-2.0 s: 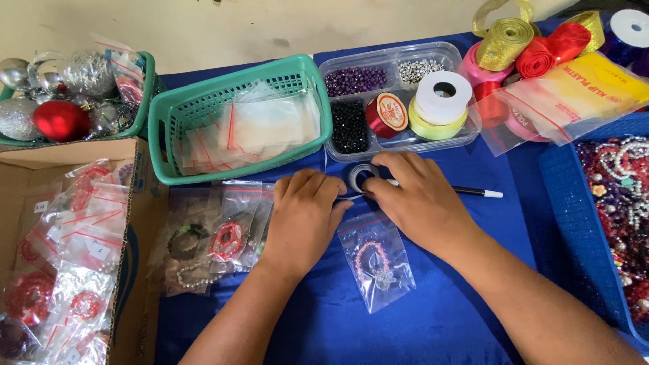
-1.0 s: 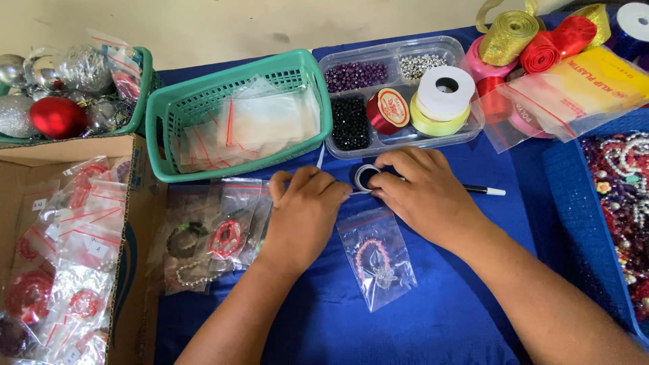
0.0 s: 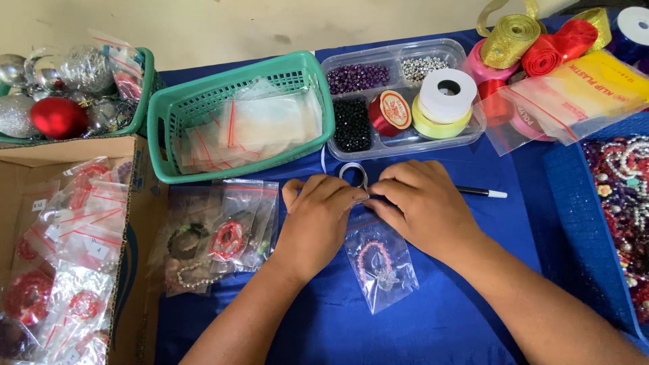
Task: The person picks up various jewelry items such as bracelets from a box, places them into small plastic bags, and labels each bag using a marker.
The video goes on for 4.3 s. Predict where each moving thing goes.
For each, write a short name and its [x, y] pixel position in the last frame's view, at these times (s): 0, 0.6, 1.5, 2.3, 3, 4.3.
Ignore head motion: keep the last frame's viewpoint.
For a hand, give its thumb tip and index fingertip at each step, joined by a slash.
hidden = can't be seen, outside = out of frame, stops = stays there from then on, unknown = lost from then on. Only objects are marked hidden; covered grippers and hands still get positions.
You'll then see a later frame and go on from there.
black marker with white end: [451, 189] [451, 189] [451, 189] [451, 189] [446, 185] [407, 200]
white marker cap: [396, 181] [396, 181] [396, 181] [396, 181] [398, 180] [349, 204]
zip bag with pale pink bracelet: [379, 262] [379, 262] [380, 260] [381, 260] [379, 235] [381, 234]
left hand: [350, 205]/[362, 198] [373, 225]/[375, 208] [365, 236]/[360, 225] [363, 261]/[364, 223] [366, 241]/[356, 216] [367, 226]/[343, 201]
right hand: [371, 209]/[374, 192] [390, 194]/[391, 185] [396, 203]/[394, 191] [379, 255]/[379, 246] [417, 193]/[419, 182] [400, 186]/[393, 165]

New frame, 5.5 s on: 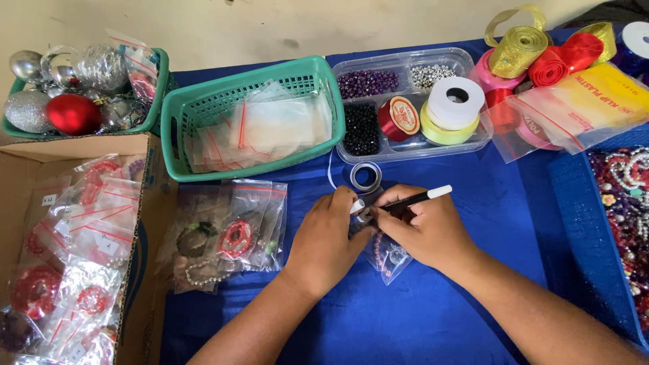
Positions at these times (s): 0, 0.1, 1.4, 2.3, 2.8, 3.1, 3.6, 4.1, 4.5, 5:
black marker with white end: [411, 201] [412, 199] [406, 172] [402, 188] stops
white marker cap: [357, 206] [359, 207] [374, 190] [369, 201] [366, 208] stops
zip bag with pale pink bracelet: [385, 241] [386, 241] [378, 239] [324, 223] [78, 236] hidden hidden hidden hidden hidden
zip bag with red bracelet: [240, 228] [240, 228] [240, 228] [240, 228] [240, 228] [240, 228] [226, 233] [319, 246] [360, 254] [360, 254]
small white sticker label: [362, 215] [362, 215] [362, 215] [322, 204] [84, 241] hidden hidden hidden hidden hidden
left hand: [370, 234]/[352, 204] [371, 234]/[355, 202] [348, 221]/[331, 210] [297, 241]/[252, 190] [65, 266]/[15, 223] [109, 279]/[22, 249] [240, 241]/[231, 228] [324, 270]/[314, 241] [338, 210]/[339, 197] [338, 203]/[344, 195]
right hand: [376, 215]/[378, 213] [377, 217]/[378, 213] [414, 165]/[407, 189] [344, 221]/[337, 224] [121, 254]/[124, 241] [227, 222]/[224, 202] [273, 269]/[269, 218] [370, 215]/[377, 198] [377, 201]/[365, 173] [383, 197]/[367, 175]

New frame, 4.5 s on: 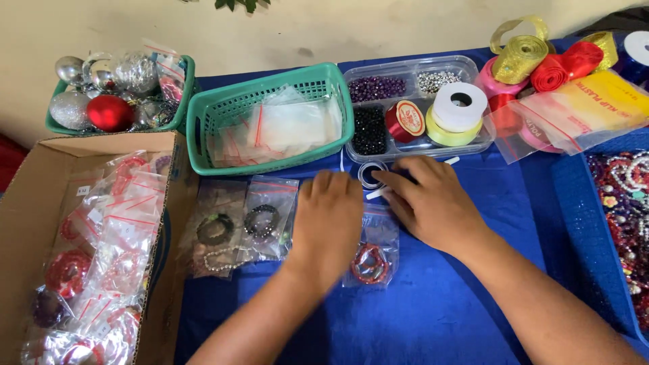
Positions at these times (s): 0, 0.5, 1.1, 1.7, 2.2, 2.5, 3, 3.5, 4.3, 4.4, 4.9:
black marker with white end: [413, 177] [413, 177] [413, 177] [413, 177] [413, 177] [413, 177] [413, 177] [413, 177] [425, 181] [427, 184] [411, 203]
white marker cap: [376, 194] [376, 194] [376, 194] [376, 194] [376, 194] [376, 194] [376, 194] [386, 199] [398, 206] [403, 210] [429, 239]
zip bag with red bracelet: [370, 248] [370, 248] [370, 248] [370, 248] [370, 248] [370, 248] [375, 247] [379, 248] [393, 245] [392, 245] [391, 250]
small white sticker label: hidden hidden hidden hidden hidden [395, 180] [393, 192] [365, 216] [378, 211] stops
left hand: [350, 208]/[352, 196] [350, 202]/[356, 194] [356, 203]/[356, 197] [362, 204]/[365, 197] [355, 209]/[372, 200] [362, 199]/[358, 182] [362, 244]/[359, 216] [364, 240]/[358, 206] [380, 247]/[372, 236] [377, 242]/[372, 236] [402, 246]/[388, 231]
right hand: [388, 201]/[376, 173] [394, 197]/[379, 176] [383, 203]/[381, 194] [389, 203]/[396, 194] [382, 209]/[387, 195] [403, 192]/[406, 185] [404, 207]/[406, 197] [378, 233]/[381, 226] [407, 189]/[442, 204] [409, 191]/[436, 205] [415, 215]/[425, 236]

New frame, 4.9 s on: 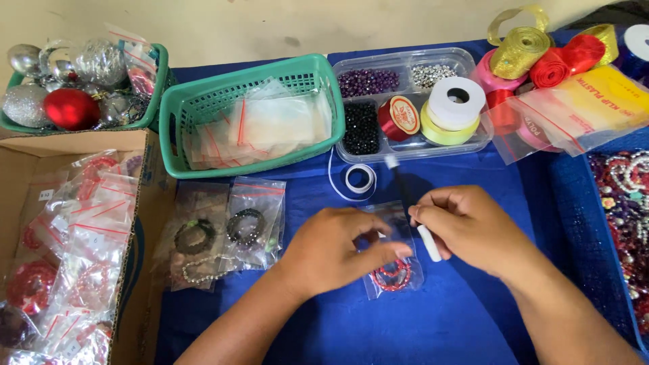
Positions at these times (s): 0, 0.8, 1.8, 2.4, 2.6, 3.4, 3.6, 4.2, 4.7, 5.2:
black marker with white end: [411, 205] [464, 201] [476, 204] [448, 214] [443, 214] [480, 197] [488, 198] [461, 202] [448, 167] [448, 167]
white marker cap: [429, 243] [387, 230] [390, 226] [387, 220] [387, 220] [390, 213] [391, 213] [395, 213] [407, 172] [407, 172]
zip bag with red bracelet: [389, 253] [389, 253] [407, 238] [408, 230] [407, 230] [410, 230] [411, 230] [410, 233] [410, 233] [401, 249]
small white sticker label: [385, 221] [385, 221] [385, 221] [385, 221] [385, 221] [385, 221] [385, 221] [385, 221] [385, 221] [364, 225]
left hand: [401, 252]/[385, 235] [383, 241]/[380, 234] [391, 247]/[390, 219] [391, 235]/[387, 210] [389, 235]/[386, 211] [389, 230]/[383, 209] [386, 228]/[383, 210] [400, 235]/[384, 198] [376, 226]/[360, 205] [371, 228]/[367, 218]
right hand: [412, 216]/[422, 238] [405, 213]/[411, 221] [429, 206]/[428, 206] [402, 215]/[402, 209] [400, 215]/[401, 209] [421, 201]/[430, 200] [436, 196]/[444, 202] [417, 213]/[419, 212] [428, 198]/[422, 178] [398, 237]/[402, 206]

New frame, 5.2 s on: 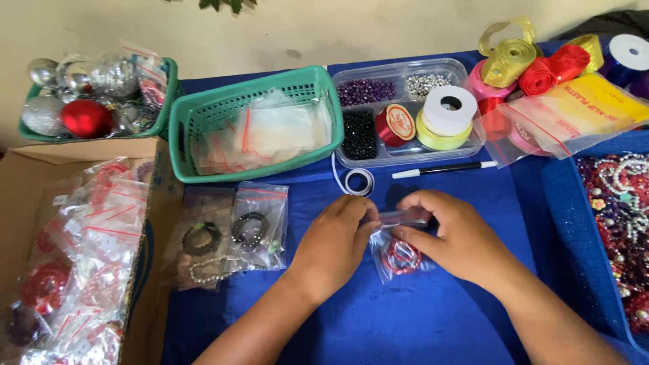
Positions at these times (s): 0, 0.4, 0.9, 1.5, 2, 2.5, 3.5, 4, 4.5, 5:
small roll of white label tape: [357, 181] [357, 181] [357, 181] [357, 181] [357, 181] [357, 181] [363, 183] [381, 185] [376, 184] [364, 181]
zip bag with red bracelet: [401, 245] [361, 244] [58, 274] hidden hidden hidden hidden hidden hidden hidden
zip bag with black bead bracelet: [255, 226] [255, 226] [255, 226] [255, 226] [263, 227] [375, 252] [396, 250] stops
left hand: [372, 227]/[368, 218] [363, 276]/[333, 229] [62, 324]/[30, 303] [219, 269]/[205, 239] [258, 259]/[227, 223] [278, 247]/[275, 216] [366, 209]/[355, 171] [346, 197]/[351, 184] [361, 204]/[364, 199] [358, 205]/[370, 199]
right hand: [398, 236]/[401, 206] [378, 229]/[372, 199] [131, 266]/[115, 247] [256, 249]/[245, 220] [279, 245]/[261, 229] [403, 283]/[382, 262] [382, 207]/[371, 185] [386, 206]/[386, 193] [385, 204]/[386, 185] [378, 208]/[385, 195]

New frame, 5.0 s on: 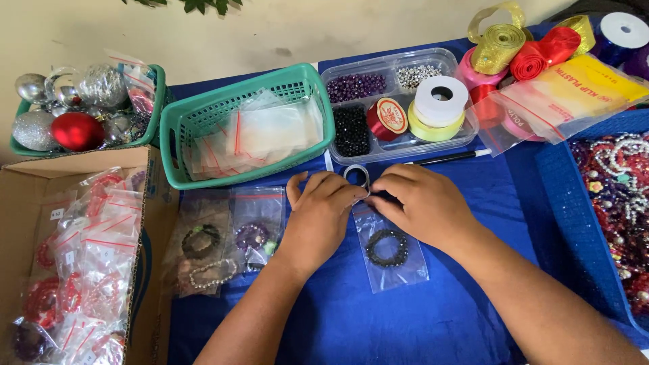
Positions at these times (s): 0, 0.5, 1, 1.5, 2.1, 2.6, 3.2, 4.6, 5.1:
black marker with white end: [439, 158] [439, 158] [439, 158] [439, 158] [440, 163] [421, 189] [435, 167] [443, 215] [445, 213]
white marker cap: [400, 168] [400, 168] [400, 168] [400, 168] [401, 171] [380, 195] [360, 194] [386, 215] [387, 214]
zip bag with black bead bracelet: [389, 246] [389, 246] [389, 246] [389, 247] [410, 243] [405, 242] [405, 242] [408, 231] [409, 233]
small white sticker label: hidden hidden [373, 208] [385, 222] [388, 222] [391, 222] [391, 222] hidden hidden
left hand: [352, 202]/[363, 196] [349, 202]/[359, 194] [363, 214]/[359, 204] [360, 225]/[371, 212] [405, 277]/[399, 226] [377, 218]/[366, 183] [357, 199]/[355, 196] [396, 233]/[388, 205] [397, 232]/[388, 203]
right hand: [371, 205]/[378, 190] [379, 196]/[381, 187] [389, 218]/[386, 210] [401, 244]/[384, 221] [419, 183]/[422, 166] [401, 203]/[395, 190] [427, 181]/[424, 144] [402, 218]/[404, 215] [404, 215]/[407, 210]

